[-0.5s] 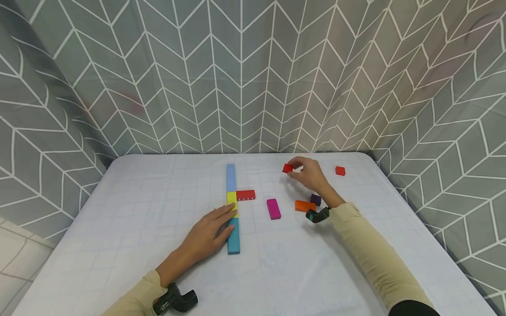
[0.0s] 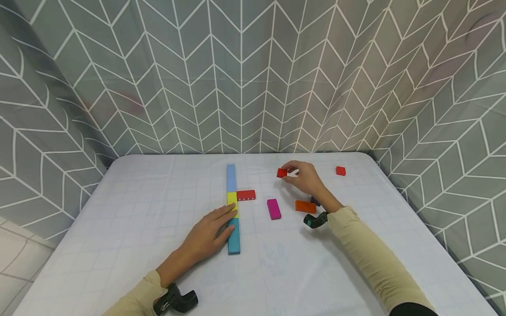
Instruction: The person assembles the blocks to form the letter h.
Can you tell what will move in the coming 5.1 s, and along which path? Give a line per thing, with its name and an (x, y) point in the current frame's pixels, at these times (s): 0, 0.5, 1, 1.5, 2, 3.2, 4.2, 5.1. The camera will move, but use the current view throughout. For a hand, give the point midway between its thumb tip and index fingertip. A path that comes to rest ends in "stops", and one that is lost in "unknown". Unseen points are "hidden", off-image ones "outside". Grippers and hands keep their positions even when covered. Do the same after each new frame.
small red cube: (282, 173) (274, 180) (266, 187) (262, 191) stops
right hand: (281, 174) (273, 180) (265, 188) (260, 193) (259, 194) (263, 191) (290, 173) (313, 166)

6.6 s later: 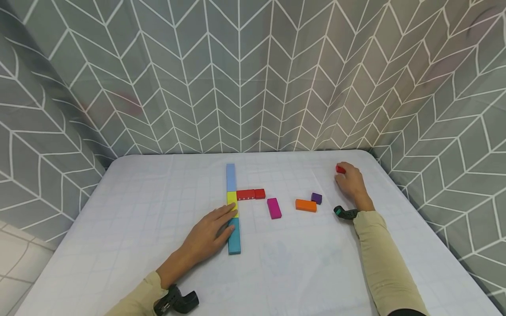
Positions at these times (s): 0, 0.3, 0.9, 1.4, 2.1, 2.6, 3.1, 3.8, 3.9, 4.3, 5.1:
small orange-red cube: (340, 169) (340, 171) (341, 171) (341, 171) (339, 171) (337, 168) (328, 166) (315, 166) (313, 167) (308, 168) (295, 175)
right hand: (340, 170) (340, 171) (340, 171) (340, 171) (339, 170) (337, 168) (328, 166) (314, 166) (311, 167) (306, 169) (293, 175)

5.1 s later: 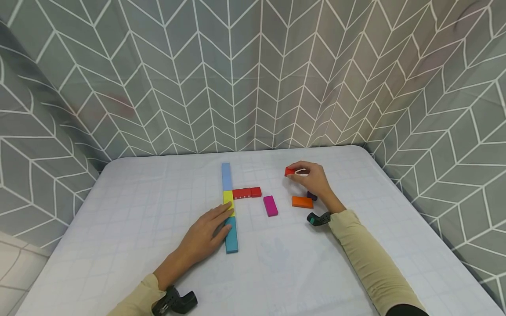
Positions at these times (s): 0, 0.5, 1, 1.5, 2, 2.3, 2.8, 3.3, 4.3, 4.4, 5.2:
small orange-red cube: (289, 172) (283, 176) (274, 180) (269, 185) (267, 188) stops
right hand: (288, 172) (281, 176) (272, 182) (267, 186) (264, 191) (263, 192) (262, 192) (263, 194) (263, 192) (264, 190) (292, 182)

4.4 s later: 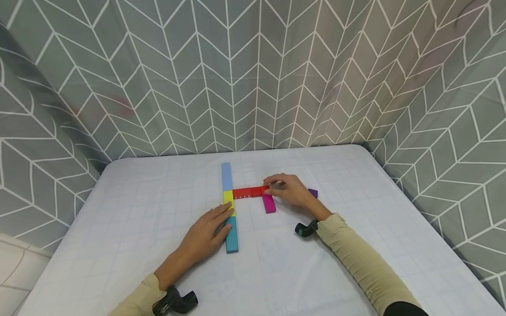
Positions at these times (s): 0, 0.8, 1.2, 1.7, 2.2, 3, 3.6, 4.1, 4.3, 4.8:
small purple cube: (313, 193) (313, 193) (313, 193) (313, 193) (313, 194) (312, 188) (305, 189) (299, 192) (297, 195) (288, 202)
right hand: (264, 190) (292, 182) (310, 187) (312, 192) (314, 196) (312, 190) (305, 192) (298, 195) (296, 197) (288, 205)

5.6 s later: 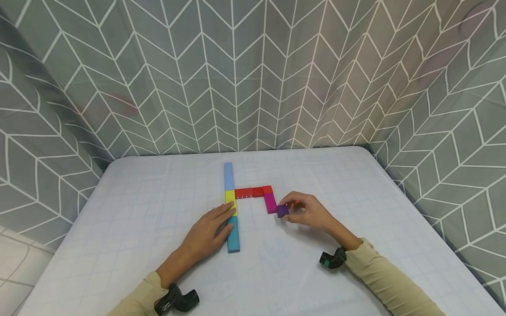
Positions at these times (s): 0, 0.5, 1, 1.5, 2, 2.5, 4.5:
small purple cube: (282, 211) (278, 215) (275, 217) stops
right hand: (281, 214) (277, 218) (274, 220) (274, 220) (273, 219) (272, 218) (300, 207)

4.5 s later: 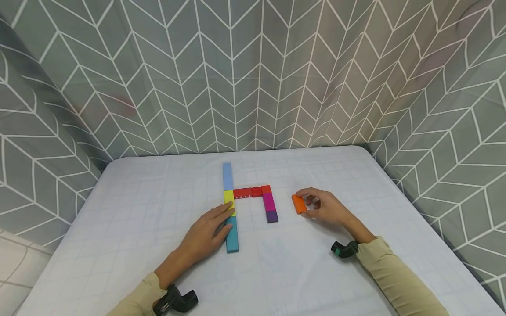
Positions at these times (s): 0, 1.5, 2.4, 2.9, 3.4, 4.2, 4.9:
orange rectangular block: (299, 204) (291, 208) (282, 220) (281, 221) (280, 225) (277, 230) (277, 231)
right hand: (299, 207) (290, 211) (281, 224) (280, 225) (280, 229) (276, 236) (275, 237)

